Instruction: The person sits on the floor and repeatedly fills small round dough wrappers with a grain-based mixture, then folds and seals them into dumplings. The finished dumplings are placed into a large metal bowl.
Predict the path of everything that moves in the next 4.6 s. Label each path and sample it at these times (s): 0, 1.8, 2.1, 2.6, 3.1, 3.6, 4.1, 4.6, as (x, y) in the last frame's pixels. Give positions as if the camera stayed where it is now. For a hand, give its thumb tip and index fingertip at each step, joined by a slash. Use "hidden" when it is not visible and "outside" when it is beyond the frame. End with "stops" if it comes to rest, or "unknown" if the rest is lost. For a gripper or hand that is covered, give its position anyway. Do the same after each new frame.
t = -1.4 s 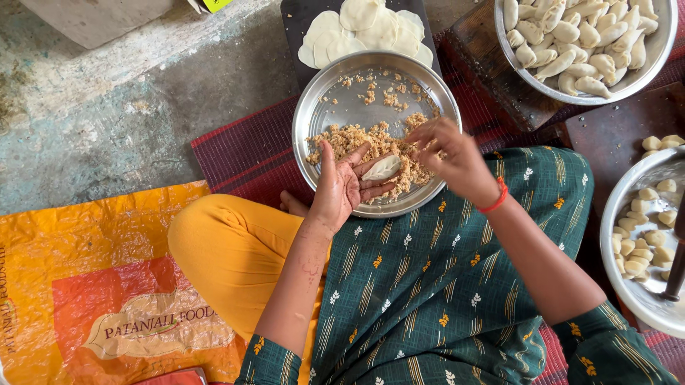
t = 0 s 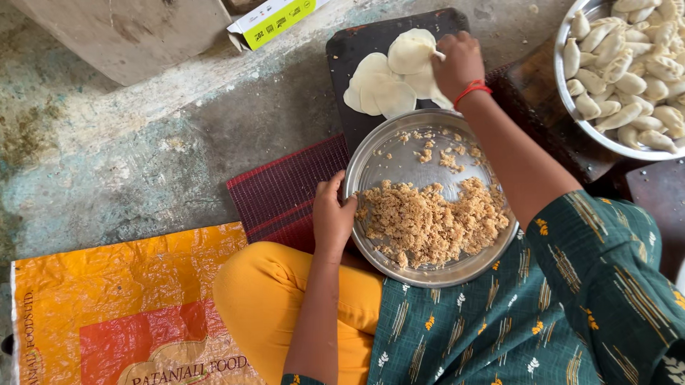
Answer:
round dough wrapper / dumpling: (426, 66) (440, 42) (369, 196) (386, 211) (400, 194) (395, 193) (409, 206) (414, 220)
left hand: (354, 197)/(344, 173) (340, 169)/(350, 159) (350, 169)/(369, 161) (378, 198)/(383, 184) (406, 198)/(401, 177) (399, 194)/(394, 184) (396, 195)/(403, 191) (403, 200)/(416, 202)
right hand: (434, 56)/(436, 48) (449, 17)/(441, 16) (418, 172)/(409, 158) (435, 213)/(430, 195) (450, 206)/(432, 191) (451, 204)/(435, 187) (460, 199)/(450, 180) (442, 229)/(431, 215)

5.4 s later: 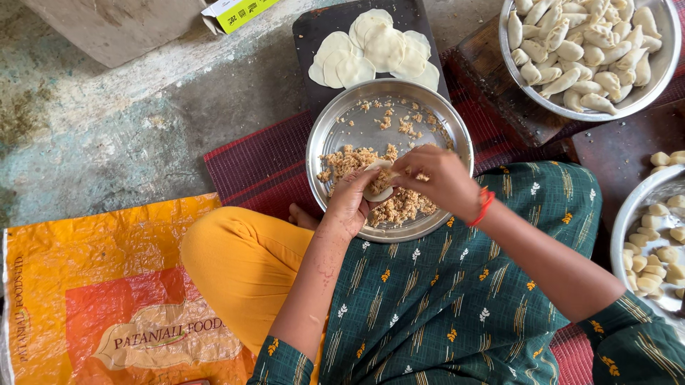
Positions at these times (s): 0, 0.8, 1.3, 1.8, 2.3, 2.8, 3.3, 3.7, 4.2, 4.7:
round dough wrapper / dumpling: (378, 182) (377, 182) (379, 182) (380, 184) (379, 190) (384, 196) (379, 188) (382, 193) (385, 194) (381, 189)
left hand: (374, 169)/(381, 167) (368, 169)/(380, 172) (382, 175)/(387, 169) (385, 179)/(391, 174) (375, 178)/(386, 179) (392, 194)/(396, 181) (382, 183)/(390, 172) (383, 187)/(394, 177) (386, 193)/(398, 180) (379, 192)/(387, 163)
right hand: (396, 183)/(396, 173) (387, 189)/(384, 181) (401, 180)/(395, 174) (399, 180)/(399, 177) (403, 192)/(396, 181) (401, 191)/(397, 182) (400, 189)/(394, 180) (403, 189)/(392, 179) (395, 198)/(394, 181) (390, 200)/(389, 190)

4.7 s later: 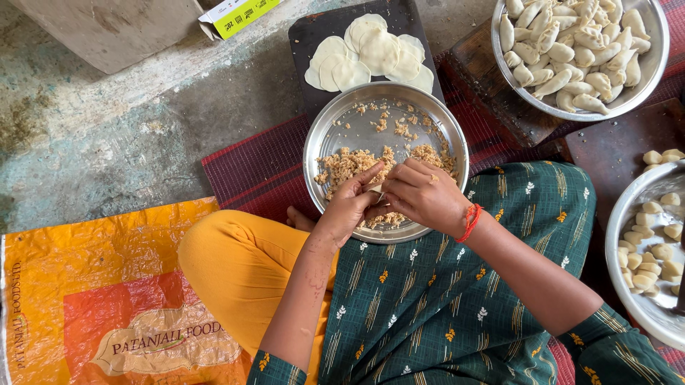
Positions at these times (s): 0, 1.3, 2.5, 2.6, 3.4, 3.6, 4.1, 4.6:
round dough wrapper / dumpling: (378, 188) (374, 192) (378, 186) (379, 184) (441, 145) (563, 87) hidden hidden
left hand: (376, 191)/(383, 162) (343, 158)/(363, 161) (329, 158)/(372, 159) (336, 157)/(375, 160) (334, 144)/(371, 146) (276, 130)/(326, 127) (258, 143)/(289, 131) (256, 137)/(288, 126)
right hand: (387, 199)/(386, 189) (385, 201)/(382, 188) (406, 175)/(401, 164) (390, 192)/(391, 181) (441, 157)/(436, 138) (574, 72)/(572, 77) (384, 70)/(382, 63) (387, 53)/(392, 42)

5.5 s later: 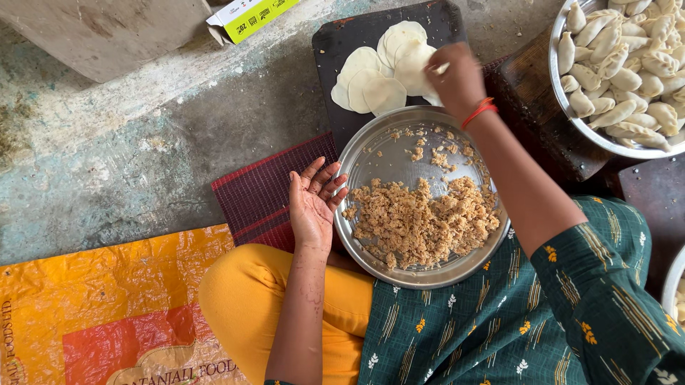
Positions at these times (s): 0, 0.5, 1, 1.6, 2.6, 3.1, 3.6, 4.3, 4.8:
round dough wrapper / dumpling: (384, 95) (385, 96) (385, 98) (388, 146) (388, 223) (386, 217) (412, 226) (419, 232) (420, 234)
left hand: (290, 175)/(321, 160) (291, 175)/(323, 160) (293, 174)/(324, 161) (323, 169)/(350, 162) (380, 210)/(389, 201) (376, 210)/(380, 201) (394, 213)/(409, 211) (407, 222)/(414, 220) (414, 224)/(418, 217)
right hand: (426, 71)/(431, 65) (390, 85)/(394, 79) (384, 92)/(393, 78) (372, 163)/(366, 148) (443, 224)/(425, 209) (446, 203)/(442, 183) (432, 240)/(424, 223) (439, 235)/(434, 226) (439, 234)/(438, 223)

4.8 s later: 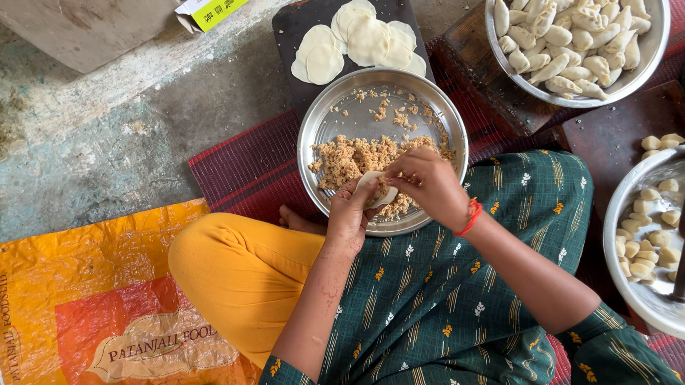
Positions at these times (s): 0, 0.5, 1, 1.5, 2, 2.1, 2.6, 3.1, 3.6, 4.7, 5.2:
left hand: (372, 181)/(376, 176) (365, 178)/(375, 186) (368, 175)/(379, 169) (378, 182)/(384, 176) (378, 188)/(381, 180) (372, 187)/(379, 180) (386, 201)/(388, 187) (370, 187)/(384, 179) (375, 194)/(387, 180) (381, 201)/(379, 166) (358, 188)/(374, 168)
right hand: (391, 185)/(390, 175) (382, 199)/(379, 188) (404, 187)/(395, 173) (396, 179)/(394, 176) (395, 190)/(391, 183) (396, 197)/(389, 187) (394, 198)/(395, 187) (395, 199)/(389, 188) (393, 202)/(390, 192) (386, 208)/(381, 193) (384, 209)/(385, 198)

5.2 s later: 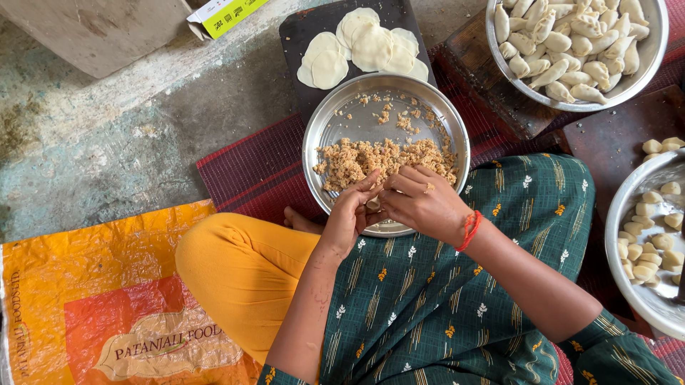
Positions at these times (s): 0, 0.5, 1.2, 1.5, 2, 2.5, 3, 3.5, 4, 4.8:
round dough wrapper / dumpling: (375, 201) (373, 201) (396, 187) (406, 182) hidden hidden hidden hidden hidden hidden
round dough wrapper: hidden hidden hidden hidden (324, 69) (324, 69) (317, 65) (316, 65) (349, 55) (347, 127)
left hand: (361, 190)/(377, 171) (351, 176)/(375, 170) (336, 173)/(369, 171) (330, 161)/(380, 166) (247, 125)/(298, 116) (301, 94)/(296, 66) (300, 98)/(299, 68) (301, 97)/(299, 68) (301, 96)/(300, 69) (339, 134)/(341, 119)
right hand: (386, 210)/(387, 200) (382, 213)/(379, 196) (380, 211)/(372, 197) (415, 190)/(404, 167) (568, 21)/(570, 6) (306, 64)/(326, 62) (308, 67)/(325, 60) (305, 68)/(324, 62) (354, 39)/(359, 40) (372, 169)/(366, 148)

